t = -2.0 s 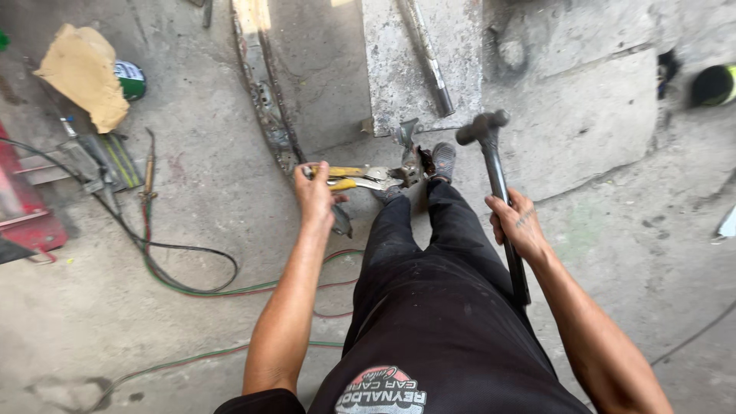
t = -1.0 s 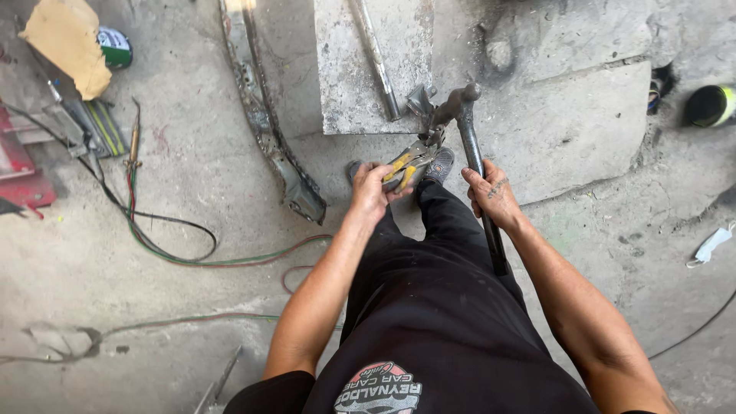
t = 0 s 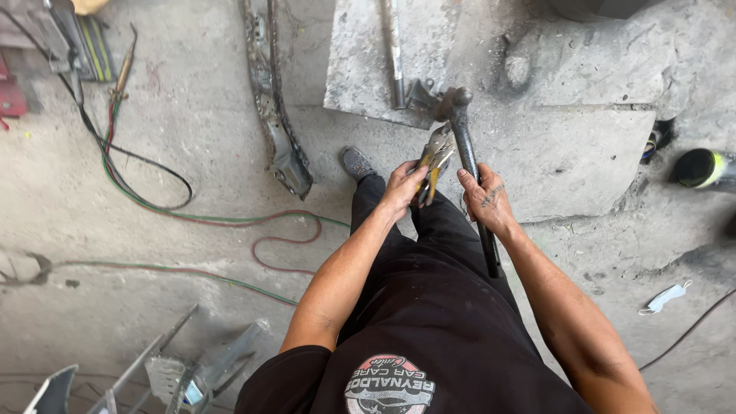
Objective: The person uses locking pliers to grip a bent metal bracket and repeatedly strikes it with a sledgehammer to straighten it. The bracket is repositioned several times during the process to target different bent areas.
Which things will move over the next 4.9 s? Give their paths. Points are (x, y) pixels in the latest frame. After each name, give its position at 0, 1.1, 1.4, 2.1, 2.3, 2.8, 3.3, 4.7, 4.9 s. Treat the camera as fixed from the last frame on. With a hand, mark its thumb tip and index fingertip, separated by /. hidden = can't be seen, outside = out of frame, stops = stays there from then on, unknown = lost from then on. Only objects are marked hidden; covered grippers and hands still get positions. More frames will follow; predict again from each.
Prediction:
black-handled ball-peen hammer: (466, 149) (483, 153) (479, 141) (479, 129) (494, 127) (483, 125) (587, 107) (480, 182) (462, 187)
yellow-handled locking pliers: (434, 161) (439, 159) (446, 157) (446, 148) (445, 153) (448, 148) (446, 152) (386, 172) (381, 169)
bent metal bracket: (430, 101) (433, 99) (432, 99) (431, 92) (431, 92) (435, 89) (439, 89) (425, 125) (418, 126)
left hand: (430, 163)/(433, 161) (434, 158)/(442, 166) (439, 162)/(447, 169) (444, 153)/(448, 158) (443, 160)/(447, 163) (447, 157)/(451, 162) (443, 155)/(448, 160) (378, 174)/(383, 173) (372, 172)/(381, 156)
right hand: (460, 171)/(466, 183) (480, 186)/(486, 203) (478, 167)/(487, 184) (481, 155)/(498, 165) (500, 165)/(512, 177) (489, 158)/(503, 164) (557, 161)/(557, 166) (477, 213)/(496, 230) (453, 218)/(462, 236)

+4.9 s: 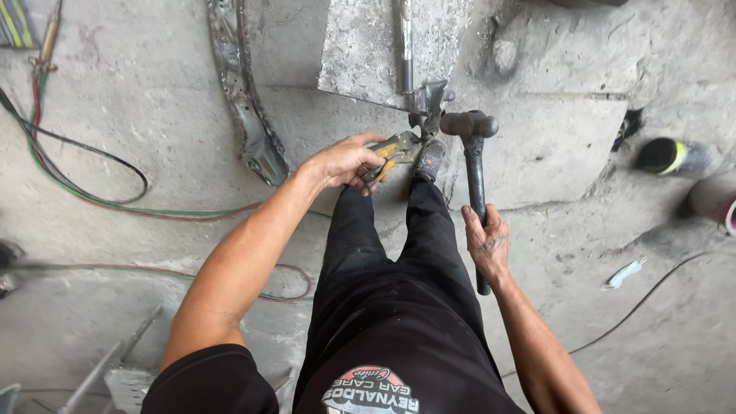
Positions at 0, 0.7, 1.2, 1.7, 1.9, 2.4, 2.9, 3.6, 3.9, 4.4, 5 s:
black-handled ball-peen hammer: (475, 175) (447, 167) (441, 160) (574, 253) (464, 152) (523, 166) (448, 145) (456, 135) (552, 197) (485, 151) (468, 171)
yellow-handled locking pliers: (389, 155) (371, 127) (367, 128) (370, 127) (370, 127) (372, 122) (378, 123) (385, 129) (395, 136) (404, 137) (401, 137)
bent metal bracket: (430, 108) (424, 106) (424, 105) (426, 115) (425, 114) (428, 113) (422, 112) (422, 123) (437, 114) (439, 109) (442, 106)
left hand: (381, 159)/(386, 141) (384, 139)/(369, 115) (377, 135)/(366, 118) (380, 131)/(370, 116) (381, 129)/(369, 115) (383, 125)/(374, 111) (392, 130)/(382, 115) (400, 132)/(389, 118) (408, 136)/(396, 122) (417, 137)/(403, 123) (414, 138)/(399, 124)
right hand: (465, 207)/(474, 226) (435, 196)/(442, 211) (432, 188)/(439, 200) (508, 231)/(503, 228) (460, 171)/(463, 179) (480, 199)/(483, 207) (454, 178)/(462, 189) (450, 172)/(458, 182) (494, 199)/(495, 209) (480, 182)/(486, 195) (461, 206)/(467, 209)

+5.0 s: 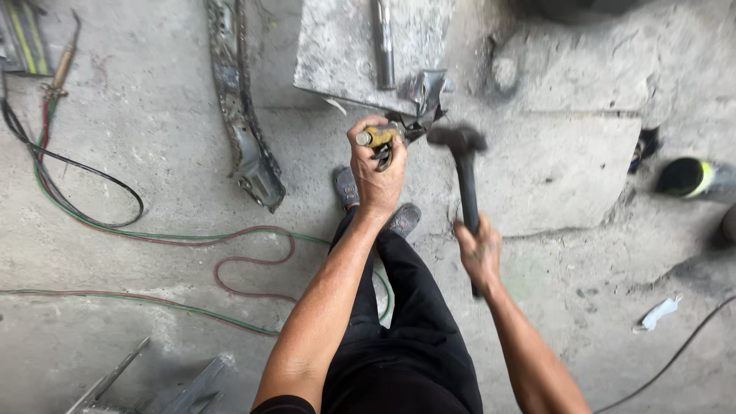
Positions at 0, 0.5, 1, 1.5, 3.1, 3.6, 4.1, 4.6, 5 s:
black-handled ball-peen hammer: (466, 184) (488, 313) (463, 263) (418, 204) (342, 147) (345, 101) (357, 93) (439, 75) (358, 63)
yellow-handled locking pliers: (382, 138) (330, 171) (299, 132) (285, 122) (232, 47) (256, 54) (270, 60) (272, 64) (261, 61)
bent metal bracket: (427, 101) (410, 145) (359, 83) (354, 80) (292, 73) (308, 77) (318, 78) (319, 75) (309, 75)
left hand: (397, 140)/(379, 123) (286, 158)/(295, 155) (241, 124)/(265, 122) (222, 117)/(261, 121) (195, 36)/(202, 30) (234, 39)/(240, 46) (242, 44)/(247, 45) (245, 50)/(249, 52) (239, 60)/(244, 62)
right hand: (459, 223)/(467, 227) (480, 332)/(484, 341) (455, 293)/(459, 299) (401, 235)/(406, 252) (325, 198)/(341, 207) (343, 143)/(359, 151) (376, 132)/(392, 136) (353, 96)/(353, 122) (358, 114)/(376, 130)

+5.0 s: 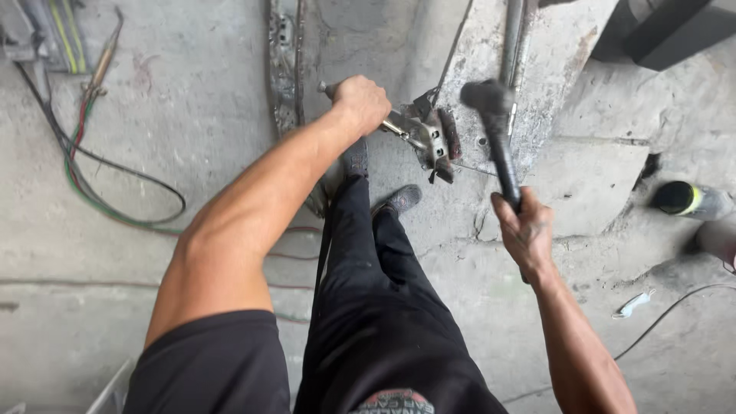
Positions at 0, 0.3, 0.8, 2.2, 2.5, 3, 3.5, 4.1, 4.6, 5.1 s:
black-handled ball-peen hammer: (500, 152) (600, 241) (538, 139) (586, 211) (466, 191) (559, 275) (515, 205) (525, 180) (479, 173) (482, 171)
yellow-handled locking pliers: (386, 121) (383, 124) (393, 121) (382, 130) (370, 131) (367, 139) (372, 143) (373, 145) (378, 143) (381, 145)
left hand: (369, 120)/(368, 119) (359, 119)/(359, 117) (367, 120)/(366, 114) (357, 122)/(357, 121) (352, 124)/(350, 124) (340, 134)/(343, 135) (346, 133)/(347, 136) (351, 135)/(350, 138) (359, 139)/(359, 139) (360, 136)/(360, 136)
right hand: (498, 194)/(511, 208) (530, 204)/(525, 224) (521, 196)/(529, 207) (542, 231)/(542, 249) (483, 221)/(484, 230) (514, 241)/(519, 244) (510, 242)/(522, 257) (506, 229)/(512, 240) (483, 214)/(490, 220) (510, 202)/(488, 202)

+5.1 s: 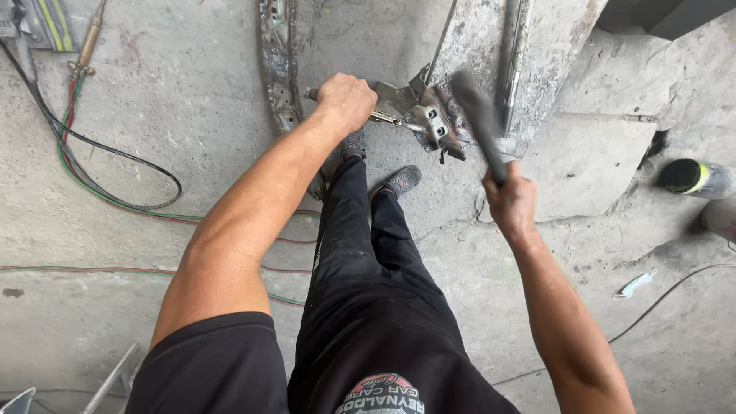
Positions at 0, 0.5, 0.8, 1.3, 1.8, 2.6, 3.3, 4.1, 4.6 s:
black-handled ball-peen hammer: (485, 138) (587, 162) (480, 126) (476, 140) (493, 163) (467, 179) (475, 183) (517, 189) (517, 190)
yellow-handled locking pliers: (378, 115) (381, 116) (380, 118) (377, 117) (371, 120) (357, 113) (355, 124) (370, 174) (364, 171)
bent metal bracket: (434, 118) (430, 117) (433, 119) (431, 117) (423, 120) (407, 115) (413, 123) (424, 120) (414, 121)
left hand: (356, 105)/(356, 106) (359, 111)/(358, 111) (359, 112)/(357, 112) (354, 114)/(355, 112) (346, 113)/(346, 115) (329, 105)/(329, 107) (331, 118)/(332, 116) (369, 188)/(368, 191) (369, 186)/(366, 180)
right hand: (514, 170)/(491, 171) (529, 178)/(532, 188) (486, 170)/(493, 179) (483, 167)/(496, 173) (491, 185)/(497, 193) (478, 203)/(488, 205) (472, 222)/(477, 231) (501, 209)/(503, 220) (504, 210)/(512, 219)

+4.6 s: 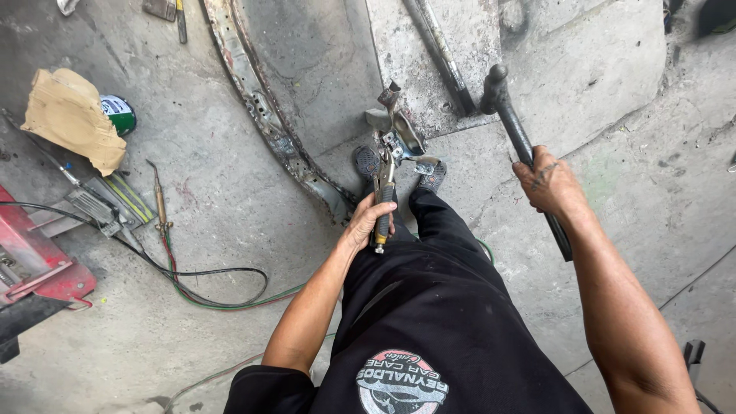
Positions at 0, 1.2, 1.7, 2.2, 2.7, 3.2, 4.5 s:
black-handled ball-peen hammer: (519, 140) (571, 139) (540, 110) (552, 105) (629, 74) (585, 81) (562, 143)
yellow-handled locking pliers: (384, 195) (443, 143) (440, 137) (444, 134) (443, 131) (446, 132) (438, 129)
bent metal bracket: (401, 135) (476, 102) (478, 102) (480, 99) (479, 97) (477, 93) (471, 86)
left hand: (394, 206)/(391, 201) (448, 173)/(427, 162) (433, 166)/(421, 154) stops
right hand: (516, 164)/(531, 167) (573, 177)/(572, 171) (555, 143)/(560, 137) (570, 131)/(576, 132) (627, 133)/(633, 133) (584, 113)/(597, 127) (572, 177)/(580, 177)

